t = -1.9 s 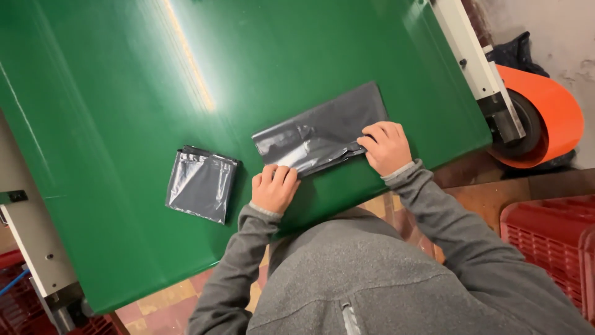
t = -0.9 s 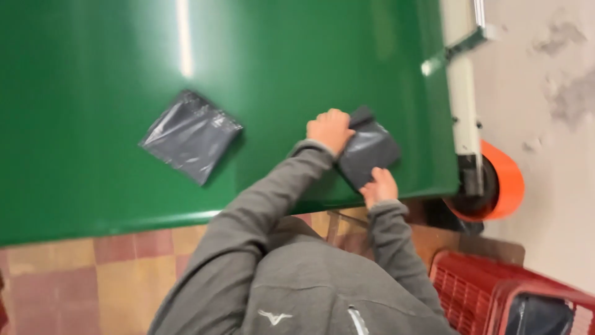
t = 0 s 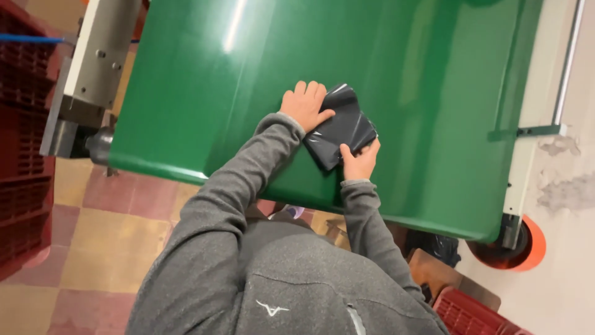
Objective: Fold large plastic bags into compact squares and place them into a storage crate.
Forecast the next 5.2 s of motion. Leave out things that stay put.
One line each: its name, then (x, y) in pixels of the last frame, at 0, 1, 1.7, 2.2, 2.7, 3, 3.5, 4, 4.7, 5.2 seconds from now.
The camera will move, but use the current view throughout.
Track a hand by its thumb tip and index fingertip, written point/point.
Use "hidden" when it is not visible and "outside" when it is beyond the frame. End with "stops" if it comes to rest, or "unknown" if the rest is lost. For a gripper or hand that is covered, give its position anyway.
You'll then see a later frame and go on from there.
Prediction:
folded glossy black plastic bag: (325, 140) outside outside hidden hidden hidden hidden hidden hidden hidden
dark grey plastic bag: (344, 126) outside outside hidden hidden hidden hidden hidden hidden hidden
glossy black plastic bag: hidden hidden hidden outside outside outside (231, 116) (225, 144) (247, 150) (244, 152)
left hand: (333, 112)/(321, 92) outside outside outside (272, 279)/(279, 263) (246, 238)/(248, 195) (240, 252)/(245, 230) (188, 257)/(196, 239) (210, 79)/(204, 68) (233, 131)/(233, 119)
right hand: (343, 145)/(373, 130) outside outside unknown

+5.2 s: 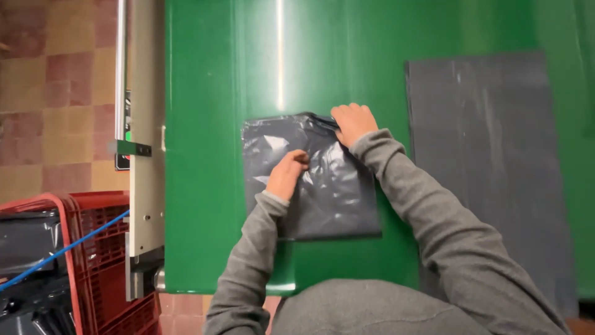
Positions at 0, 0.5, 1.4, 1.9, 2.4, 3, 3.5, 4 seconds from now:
glossy black plastic bag: (311, 177) (307, 196) (335, 213) (336, 216) (318, 261) stops
dark grey plastic bag: (488, 167) (488, 167) (488, 167) (488, 167) (488, 167) (421, 175) (419, 173) (446, 183)
left hand: (295, 162)/(292, 149) (249, 172)/(249, 159) (306, 250)/(309, 242) (309, 205)/(295, 209) (413, 285)/(430, 272) (346, 165)/(348, 162) (382, 168)/(366, 158) (345, 186)/(377, 170)
right hand: (339, 135)/(337, 122) (349, 225)/(345, 215) (316, 257)/(309, 233) (361, 227)/(359, 222) (501, 277)/(500, 244) (448, 129)/(446, 120) (417, 119)/(414, 105) (496, 189)/(494, 184)

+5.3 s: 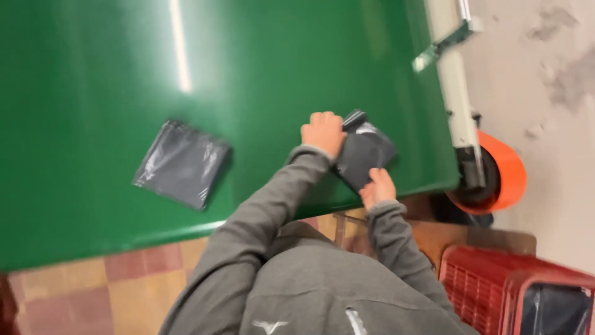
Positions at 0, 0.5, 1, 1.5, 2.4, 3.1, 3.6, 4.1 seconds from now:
glossy black plastic bag: (182, 164) (225, 138) (232, 138) (280, 192) hidden hidden hidden hidden
dark grey plastic bag: (366, 154) (173, 127) (169, 145) (295, 240) hidden hidden hidden hidden
left hand: (347, 137)/(338, 127) (215, 112)/(204, 107) (225, 122)/(204, 106) (271, 188)/(284, 174) (307, 227)/(315, 215) (112, 197)/(107, 182) (58, 205)/(57, 184) (110, 196)/(95, 146)
right hand: (372, 170)/(374, 170) (260, 142)/(275, 119) (241, 153)/(269, 125) (286, 194)/(301, 164) (452, 326)/(453, 327) (227, 209)/(241, 183) (115, 193)/(115, 157) (125, 185)/(114, 146)

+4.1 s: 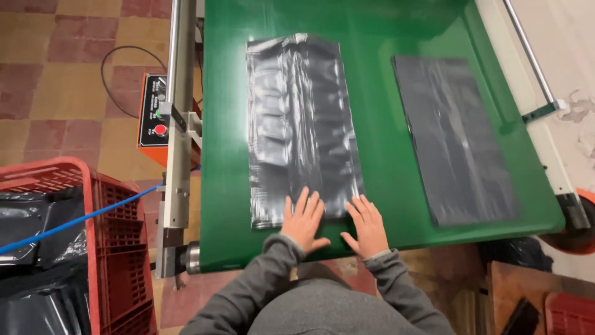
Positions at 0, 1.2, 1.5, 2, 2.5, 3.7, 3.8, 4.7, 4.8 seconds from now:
glossy black plastic bag: (302, 130) (300, 159) (303, 158) (311, 155) (319, 180) (347, 209) (350, 214) (335, 197) (335, 197)
dark grey plastic bag: (453, 140) (453, 140) (453, 140) (453, 140) (453, 140) (453, 140) (453, 140) (438, 143) (432, 155)
left hand: (326, 241)/(318, 200) (257, 179)/(259, 170) (259, 106)/(254, 103) (297, 129)/(290, 123) (257, 153)/(266, 153) (326, 198)/(328, 216) (323, 203)/(320, 210) (435, 240)/(437, 225) (438, 239)/(438, 232)
right hand: (342, 233)/(348, 202) (362, 190)/(361, 183) (343, 117)/(348, 112) (335, 126)/(340, 114) (357, 203)/(353, 193) (347, 242)/(345, 238) (359, 227)/(353, 221) (461, 239)/(460, 218) (485, 243)/(480, 224)

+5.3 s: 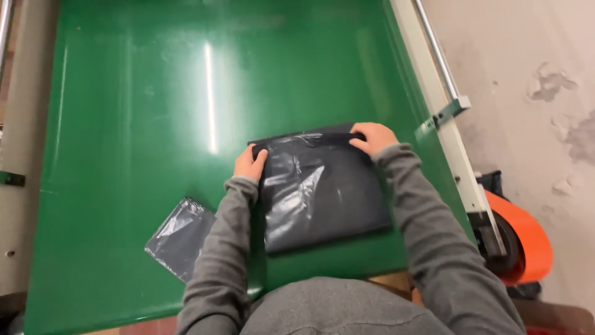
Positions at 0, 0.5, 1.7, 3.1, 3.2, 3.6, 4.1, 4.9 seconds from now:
glossy black plastic bag: (181, 237) (181, 237) (181, 237) (208, 204) (200, 207) (205, 235) (261, 306) outside
dark grey plastic bag: (321, 189) (318, 186) (350, 206) (259, 167) (255, 171) (248, 215) (256, 283) outside
left hand: (265, 151)/(262, 147) (290, 165)/(275, 149) (328, 235)/(324, 233) (218, 165)/(208, 159) (221, 171)/(207, 158) (230, 205)/(220, 191) (265, 279)/(278, 271) (340, 312)/(351, 300)
right hand: (352, 142)/(354, 134) (327, 138)/(326, 126) (335, 251)/(327, 233) (253, 188)/(266, 168) (248, 194)/(267, 171) (238, 224)/(251, 194) (275, 284)/(283, 265) outside

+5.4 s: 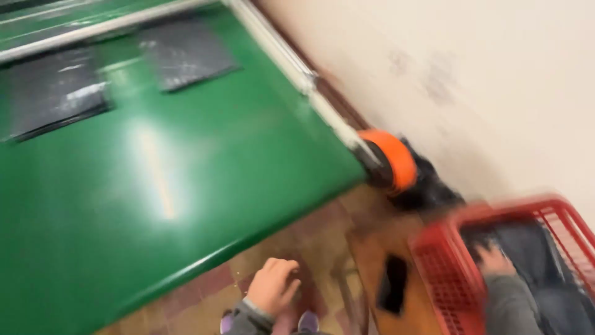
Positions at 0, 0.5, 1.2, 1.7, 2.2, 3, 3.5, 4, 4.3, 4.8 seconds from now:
glossy black plastic bag: (58, 91) (58, 91) (120, 224) (157, 244) (193, 238) (169, 245) (158, 258) (185, 266) (194, 283) (198, 282)
left hand: (295, 279)/(293, 264) (221, 313)/(215, 300) (142, 310)/(131, 300) outside (87, 230)/(86, 228) (110, 318)/(95, 312) (108, 311)/(87, 300) (85, 307)/(123, 276) (72, 322)/(112, 301) outside
right hand: (474, 256)/(471, 237) (330, 242)/(328, 230) (144, 297)/(135, 269) (200, 291)/(197, 289) (167, 193)/(170, 184) (198, 250)/(199, 232) (162, 233)/(160, 213) (136, 244)/(126, 238) (178, 294)/(164, 297) outside

